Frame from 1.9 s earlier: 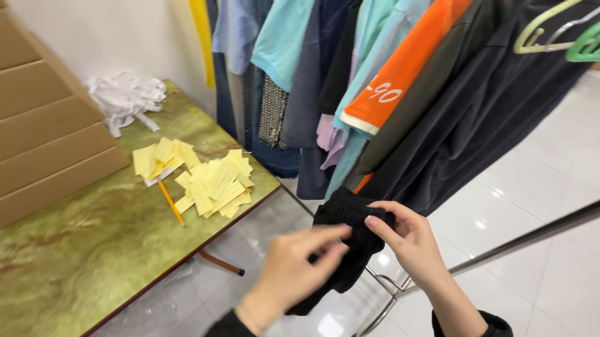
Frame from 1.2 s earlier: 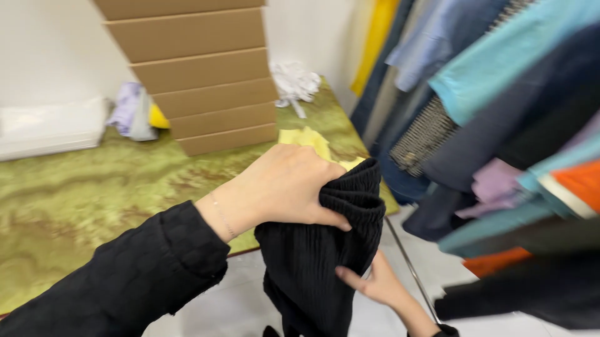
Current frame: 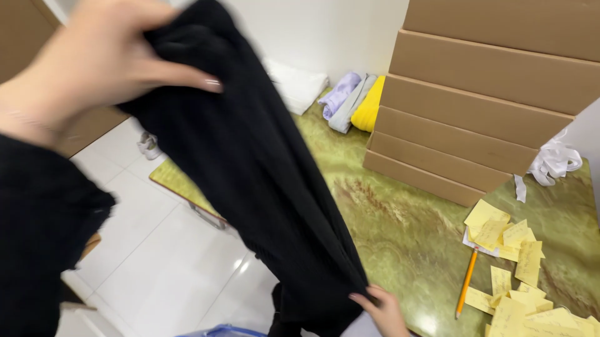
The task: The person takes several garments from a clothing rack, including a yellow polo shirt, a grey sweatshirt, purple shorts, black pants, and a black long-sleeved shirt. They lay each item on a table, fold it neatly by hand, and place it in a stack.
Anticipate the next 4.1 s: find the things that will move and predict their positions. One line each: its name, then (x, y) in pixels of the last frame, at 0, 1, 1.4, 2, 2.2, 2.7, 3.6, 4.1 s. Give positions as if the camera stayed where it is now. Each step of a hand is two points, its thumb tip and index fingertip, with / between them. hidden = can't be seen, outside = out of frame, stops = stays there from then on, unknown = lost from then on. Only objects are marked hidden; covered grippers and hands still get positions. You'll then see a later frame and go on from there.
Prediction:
black ribbed pants: (262, 168) (273, 171) (283, 180) (279, 190) (273, 186) (279, 170) (289, 174) (276, 167)
left hand: (212, 86)/(208, 42) (242, 131)/(234, 113) (283, 165)/(287, 147) (273, 159)/(278, 145) (263, 156)/(268, 144) (261, 152)/(263, 140) (273, 207)/(283, 188) (238, 181)/(248, 176)
right hand: (352, 297)/(356, 301) (337, 182)/(347, 187) (361, 232)/(371, 231) (347, 332)/(359, 328) outside (378, 299)/(407, 283) (444, 290)/(458, 296) (459, 270)/(464, 278)

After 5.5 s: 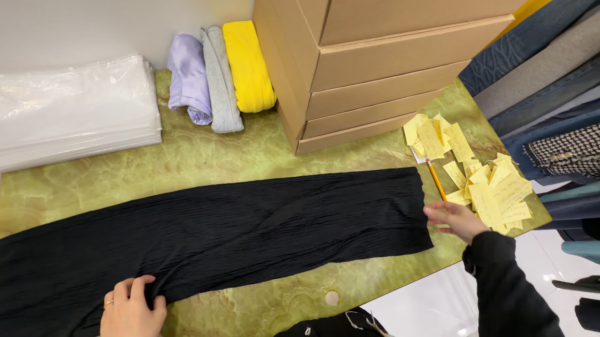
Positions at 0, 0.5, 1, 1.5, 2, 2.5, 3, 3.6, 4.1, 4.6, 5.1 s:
black ribbed pants: (206, 239) (209, 241) (208, 240) (211, 240) (214, 239) (210, 240) (215, 240) (211, 243) (248, 225) (231, 208) (228, 244)
left hand: (157, 300)/(150, 278) (142, 309)/(144, 283) (155, 302)/(150, 286) (138, 306)/(140, 288) (150, 304)/(153, 282) (153, 306)/(152, 288) (159, 304)/(154, 283) (142, 302)/(141, 276) (38, 297)/(21, 264) (78, 321)/(110, 274) (112, 316)/(91, 296)
right hand: (426, 211)/(425, 209) (456, 209)/(460, 201) (429, 237)/(438, 239) (435, 231)/(442, 226) (467, 148)/(473, 155) (417, 241)/(428, 251) (433, 233)/(439, 234) (414, 204)/(415, 205) (493, 127)/(493, 134) (524, 127)/(513, 130) (393, 227)/(414, 213)

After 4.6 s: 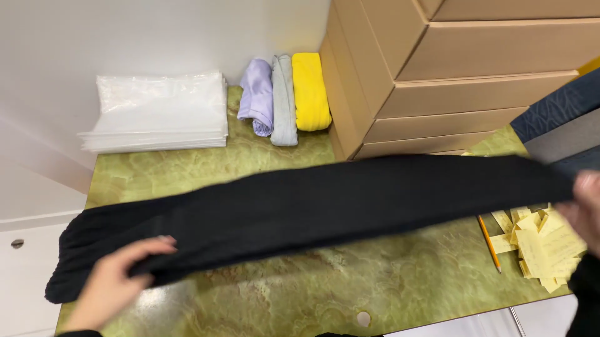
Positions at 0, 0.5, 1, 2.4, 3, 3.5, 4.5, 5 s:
black ribbed pants: (281, 211) (265, 247) (291, 275) (310, 271) (327, 268) (316, 267) (326, 269) (335, 268)
left hand: (140, 286)/(172, 251) (156, 293)/(143, 271) (174, 332)/(147, 312) (163, 288)/(156, 289) (237, 280)/(231, 260) (194, 281)/(176, 269) (252, 294)/(249, 270) (268, 313)/(232, 282)
right hand: (577, 176)/(564, 178) (426, 259)/(450, 249) (479, 268)/(503, 265) (318, 260)/(325, 233) (232, 260)/(228, 265) (217, 267)/(213, 264) (247, 248)/(267, 242) (257, 258)/(269, 251)

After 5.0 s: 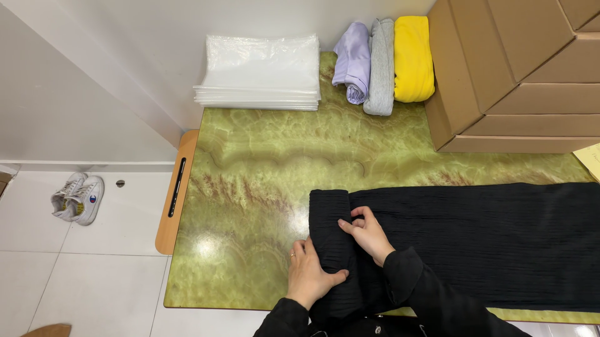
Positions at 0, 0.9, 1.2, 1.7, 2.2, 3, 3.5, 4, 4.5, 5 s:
black ribbed pants: (422, 243) (467, 249) (480, 250) (489, 248) (485, 255) (490, 251) (506, 260) (534, 263) (550, 267) (565, 268)
left hand: (346, 274)/(311, 240) (401, 277)/(399, 238) (387, 259)/(383, 228) (385, 217)/(406, 221) (409, 214)/(416, 206) (457, 191)/(443, 184) (477, 213)/(449, 194) (485, 216)/(474, 205) (523, 235)/(551, 197) (532, 248)/(552, 251)
right hand: (340, 221)/(349, 216) (392, 217)/(397, 213) (396, 259)/(395, 239) (347, 285)/(388, 240) (413, 267)/(408, 282) (414, 292)/(435, 265) (474, 301)/(470, 280) (433, 301)/(493, 262) (536, 305)/(527, 283) (512, 280)/(551, 265)

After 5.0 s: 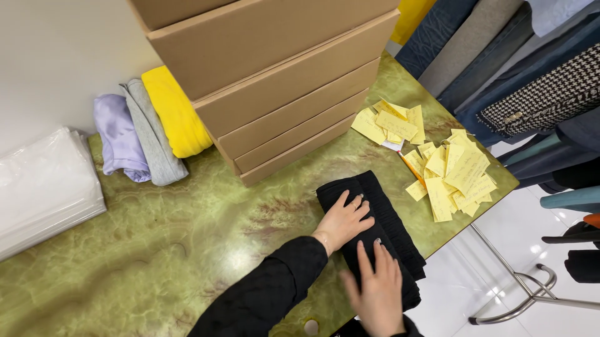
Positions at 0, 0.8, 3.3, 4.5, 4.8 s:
black ribbed pants: (375, 234) (343, 230) (62, 144) (91, 173) hidden
left hand: (355, 226)/(368, 219) (336, 233)/(331, 233) (134, 164)/(110, 147) (448, 161)/(453, 147) outside
right hand: (343, 274)/(360, 244) (356, 231)/(350, 225) unknown

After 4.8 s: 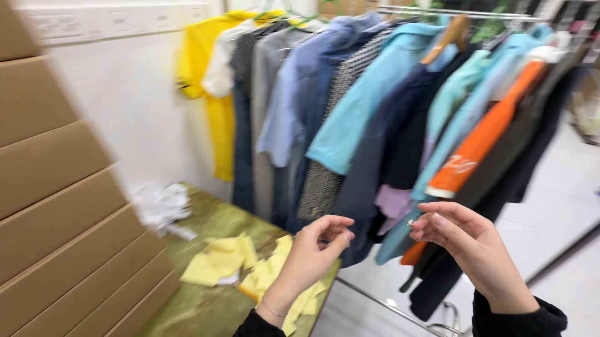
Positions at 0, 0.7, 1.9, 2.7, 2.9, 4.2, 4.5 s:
black long-sleeved shirt: (511, 173) (511, 173) (546, 132) (519, 183) (514, 179) (441, 272) (433, 293)
white wire hanger: hidden (583, 63) (563, 86) (579, 79) (585, 74) hidden hidden
left hand: (347, 237)/(352, 227) (589, 98)/(573, 79) outside/(576, 154) (550, 152)/(538, 159) (544, 153)/(548, 156) (443, 266)/(437, 245) outside/(340, 312)
right hand: (435, 220)/(417, 210) (599, 51)/outside (569, 74)/(563, 77) outside outside (451, 225)/(447, 230) (449, 254)/(447, 257)

